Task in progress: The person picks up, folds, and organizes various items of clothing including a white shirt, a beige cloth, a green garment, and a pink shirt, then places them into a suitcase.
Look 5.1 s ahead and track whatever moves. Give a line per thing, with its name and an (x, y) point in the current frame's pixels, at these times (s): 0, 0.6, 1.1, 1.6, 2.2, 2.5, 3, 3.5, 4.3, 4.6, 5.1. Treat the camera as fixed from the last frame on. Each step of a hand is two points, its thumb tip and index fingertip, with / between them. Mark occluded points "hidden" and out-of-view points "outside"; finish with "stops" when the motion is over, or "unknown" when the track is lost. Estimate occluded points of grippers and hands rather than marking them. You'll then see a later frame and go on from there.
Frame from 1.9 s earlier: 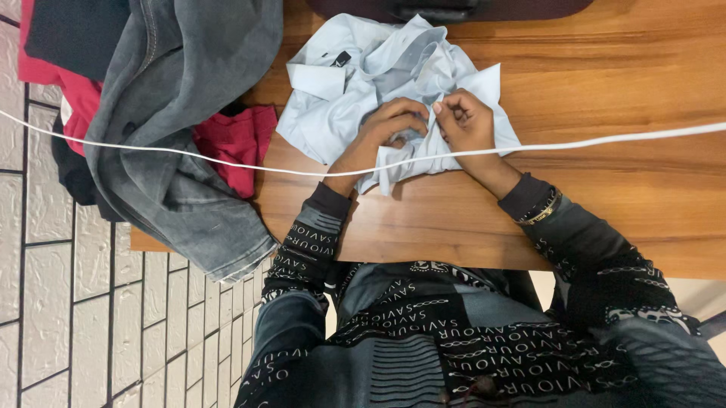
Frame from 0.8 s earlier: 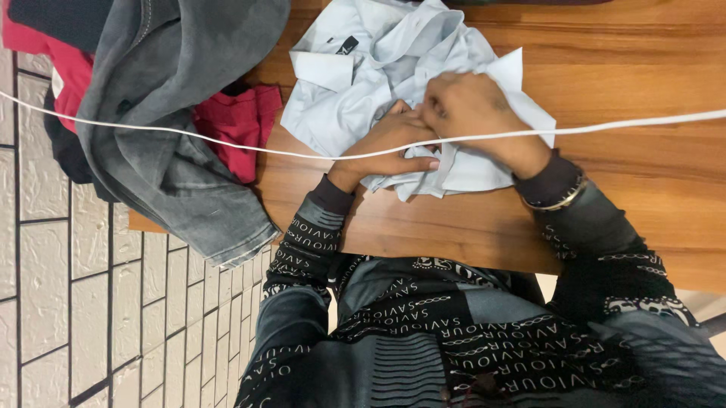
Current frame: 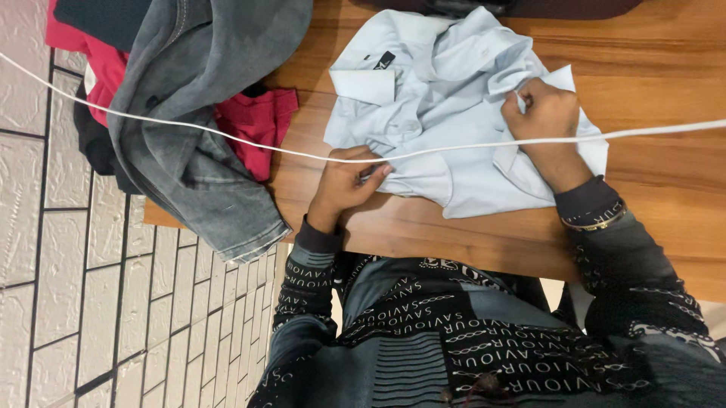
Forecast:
light blue button-up shirt: (454, 113) (470, 122) (465, 137) (439, 152) (461, 105) (465, 124) (478, 135) (486, 146) (493, 150) (500, 62) (474, 120)
left hand: (390, 168)/(383, 168) (376, 99)/(365, 78) (345, 86)/(333, 87) (447, 83)/(406, 101) (273, 85)/(282, 40) (333, 159)/(341, 142) (414, 54)/(379, 2) (348, 68)/(353, 58) (416, 58)/(403, 51) (342, 65)/(325, 64) (325, 153)/(321, 149)
right hand: (509, 95)/(522, 104) (495, 102)/(527, 62) (475, 182)/(471, 177) (429, 242)/(419, 234) (487, 177)/(497, 165) (501, 169)/(512, 165) (467, 84)/(461, 74) (500, 114)/(498, 116) (459, 115)/(459, 87) (553, 84)/(570, 77) (468, 207)/(467, 201)

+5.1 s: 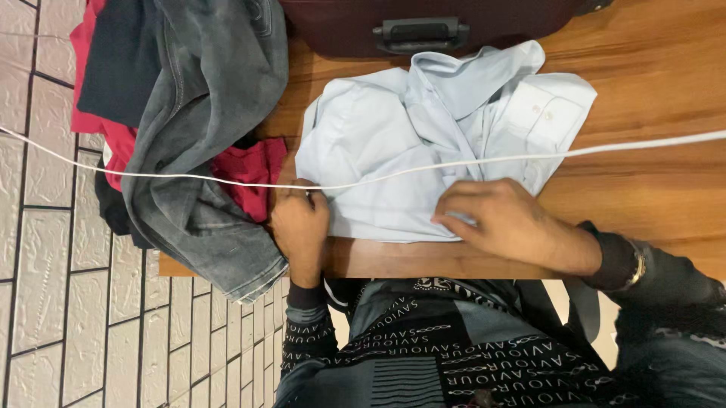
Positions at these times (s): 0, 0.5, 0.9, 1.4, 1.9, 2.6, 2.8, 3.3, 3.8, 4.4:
light blue button-up shirt: (437, 142) (426, 148) (420, 125) (416, 133) (380, 130) (387, 136) (385, 135) (389, 132) stops
left hand: (313, 191)/(309, 188) (398, 166)/(383, 166) (309, 145)/(297, 145) (499, 185)/(494, 159) (431, 167)/(409, 120) (462, 130)/(467, 111) (464, 133)/(461, 110) (470, 130)/(459, 131) stops
right hand: (441, 222)/(441, 216) (440, 127)/(454, 118) (498, 64)/(499, 57) (510, 147)/(524, 119) (485, 143)/(490, 121) (476, 154)/(475, 133) (475, 150)/(478, 134) (476, 141)/(480, 138) (476, 145)/(478, 144) (476, 142)/(482, 133)

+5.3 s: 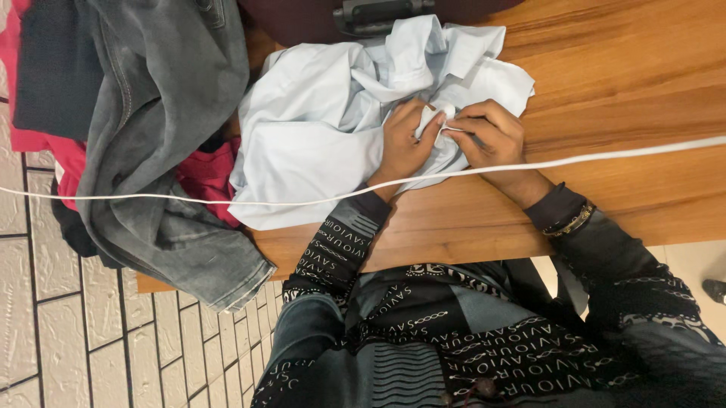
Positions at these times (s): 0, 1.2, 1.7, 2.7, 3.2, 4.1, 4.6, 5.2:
left hand: (440, 116)/(435, 114) (412, 95)/(401, 98) (422, 97)/(408, 97) (429, 109)/(409, 79) (435, 114)/(419, 85) (439, 127)/(432, 91) (439, 119)/(431, 90) (438, 125)/(432, 101)
right hand: (448, 133)/(454, 123) (490, 105)/(493, 103) (435, 145)/(436, 127) (448, 133)/(450, 134) (443, 142)/(441, 132) (447, 159)/(439, 152) (443, 143)/(448, 129) (455, 131)/(461, 135)

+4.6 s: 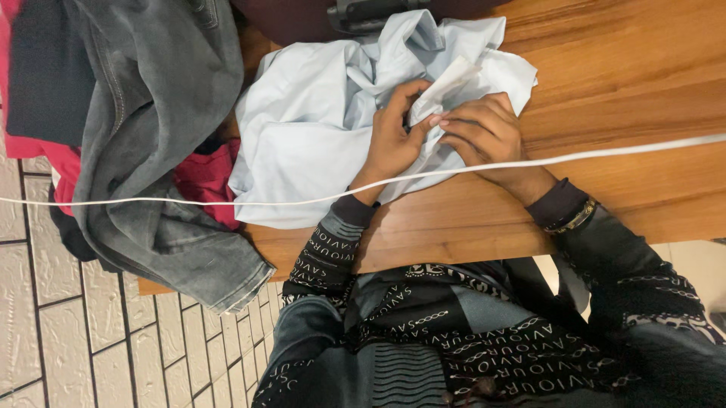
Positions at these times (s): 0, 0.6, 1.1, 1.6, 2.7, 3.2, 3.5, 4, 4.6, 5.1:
light blue button-up shirt: (368, 117) (367, 116) (365, 117) (367, 118) (366, 119) (370, 116) (368, 118) (370, 126) (372, 126) (429, 106)
left hand: (437, 115)/(428, 86) (437, 121)/(429, 97) (442, 119)/(426, 87) (439, 119)/(418, 89) (436, 121)/(420, 94) (434, 123)/(417, 97) (432, 116)/(418, 90) (466, 173)/(458, 142) (386, 192)/(383, 169) (325, 172)/(314, 126)
right hand: (441, 140)/(446, 126) (454, 128)/(459, 131) (451, 133)/(453, 137) (443, 138)/(446, 139) (450, 134)/(445, 130) (454, 136)/(445, 133) (452, 141)/(444, 138) (493, 123)/(495, 117) (400, 226)/(390, 161) (511, 98)/(570, 10)

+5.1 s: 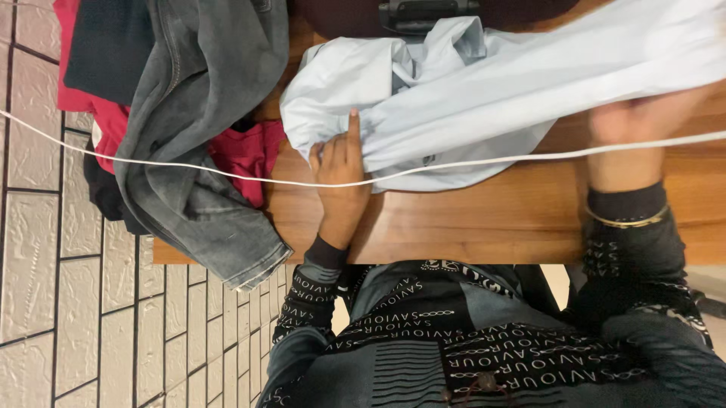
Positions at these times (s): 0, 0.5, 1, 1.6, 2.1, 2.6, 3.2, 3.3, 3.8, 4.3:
light blue button-up shirt: (465, 100) (446, 104) (482, 87) (468, 101) (506, 117) (495, 101) (535, 100) (546, 101) (520, 126) (520, 117)
left hand: (356, 156)/(352, 109) (409, 101)/(400, 61) (396, 103)/(388, 36) (303, 52)/(305, 32) (422, 45)/outside (392, 98)/(391, 80) (378, 70)/(350, 41) (377, 93)/(361, 75) (403, 91)/(412, 68) (440, 153)/(433, 115)
right hand: (546, 98)/(612, 18) (537, 110)/(623, 5) (548, 38)/(544, 28) (593, 32)/outside (424, 77)/(425, 52) outside outside outside (501, 97)/(537, 56) outside

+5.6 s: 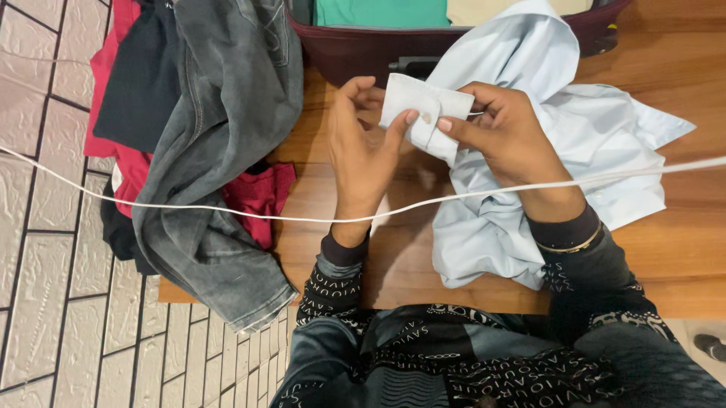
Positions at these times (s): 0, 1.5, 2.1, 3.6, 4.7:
light blue button-up shirt: (539, 147) (538, 149) (536, 150) (540, 148) (518, 150)
left hand: (410, 109)/(374, 84) (424, 115)/(421, 121) (424, 109)/(436, 111) (428, 113)/(422, 123) (386, 82)/(392, 94)
right hand: (444, 123)/(442, 113) (440, 114)/(444, 105) (444, 114)/(451, 101) (447, 116)/(461, 107) (490, 77)/(492, 59)

